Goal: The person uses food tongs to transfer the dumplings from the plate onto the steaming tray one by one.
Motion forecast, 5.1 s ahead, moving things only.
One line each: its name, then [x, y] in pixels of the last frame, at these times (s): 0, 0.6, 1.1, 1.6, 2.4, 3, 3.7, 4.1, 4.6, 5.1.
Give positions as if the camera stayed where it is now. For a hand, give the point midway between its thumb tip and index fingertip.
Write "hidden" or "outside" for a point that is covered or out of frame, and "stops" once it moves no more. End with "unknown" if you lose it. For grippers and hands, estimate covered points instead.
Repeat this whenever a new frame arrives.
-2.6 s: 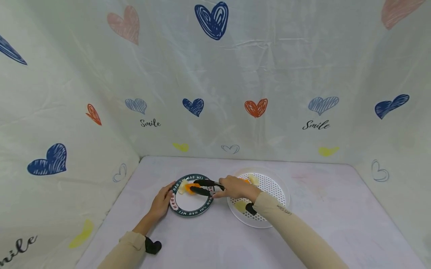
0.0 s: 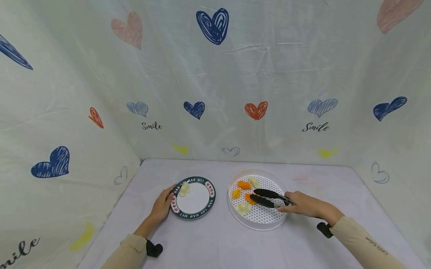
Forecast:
black-tipped food tongs: [273, 199] [255, 187] [229, 186] [209, 188] [200, 192] [200, 194] [201, 195] [203, 194] [209, 191] [224, 195]
pale cream dumpling: [185, 189] [185, 189] [185, 189] [185, 189] [185, 189] [186, 188] [187, 187] [189, 184] [194, 180] [207, 182]
right hand: [281, 210] [259, 196] [233, 194] [211, 196] [200, 202] [199, 203] [200, 204] [202, 201] [209, 198] [225, 201]

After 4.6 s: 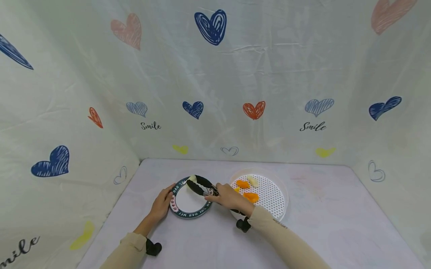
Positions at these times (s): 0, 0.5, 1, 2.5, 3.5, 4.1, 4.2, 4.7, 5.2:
black-tipped food tongs: [208, 191] [223, 194] [247, 197] [284, 202] [280, 194] [253, 198] [248, 201] [223, 206] [206, 214]
pale cream dumpling: [193, 179] [205, 182] [228, 183] [267, 190] stops
right hand: [208, 197] [224, 200] [248, 202] [287, 213] [282, 203] [253, 211] [248, 210] [223, 219] [208, 227]

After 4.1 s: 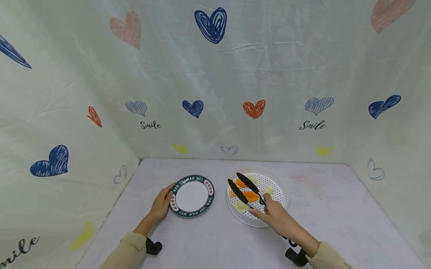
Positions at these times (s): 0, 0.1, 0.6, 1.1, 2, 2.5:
black-tipped food tongs: [253, 197] [248, 199] [224, 205] [207, 213] stops
right hand: [254, 210] [248, 209] [224, 218] [208, 226] [210, 216] [207, 220]

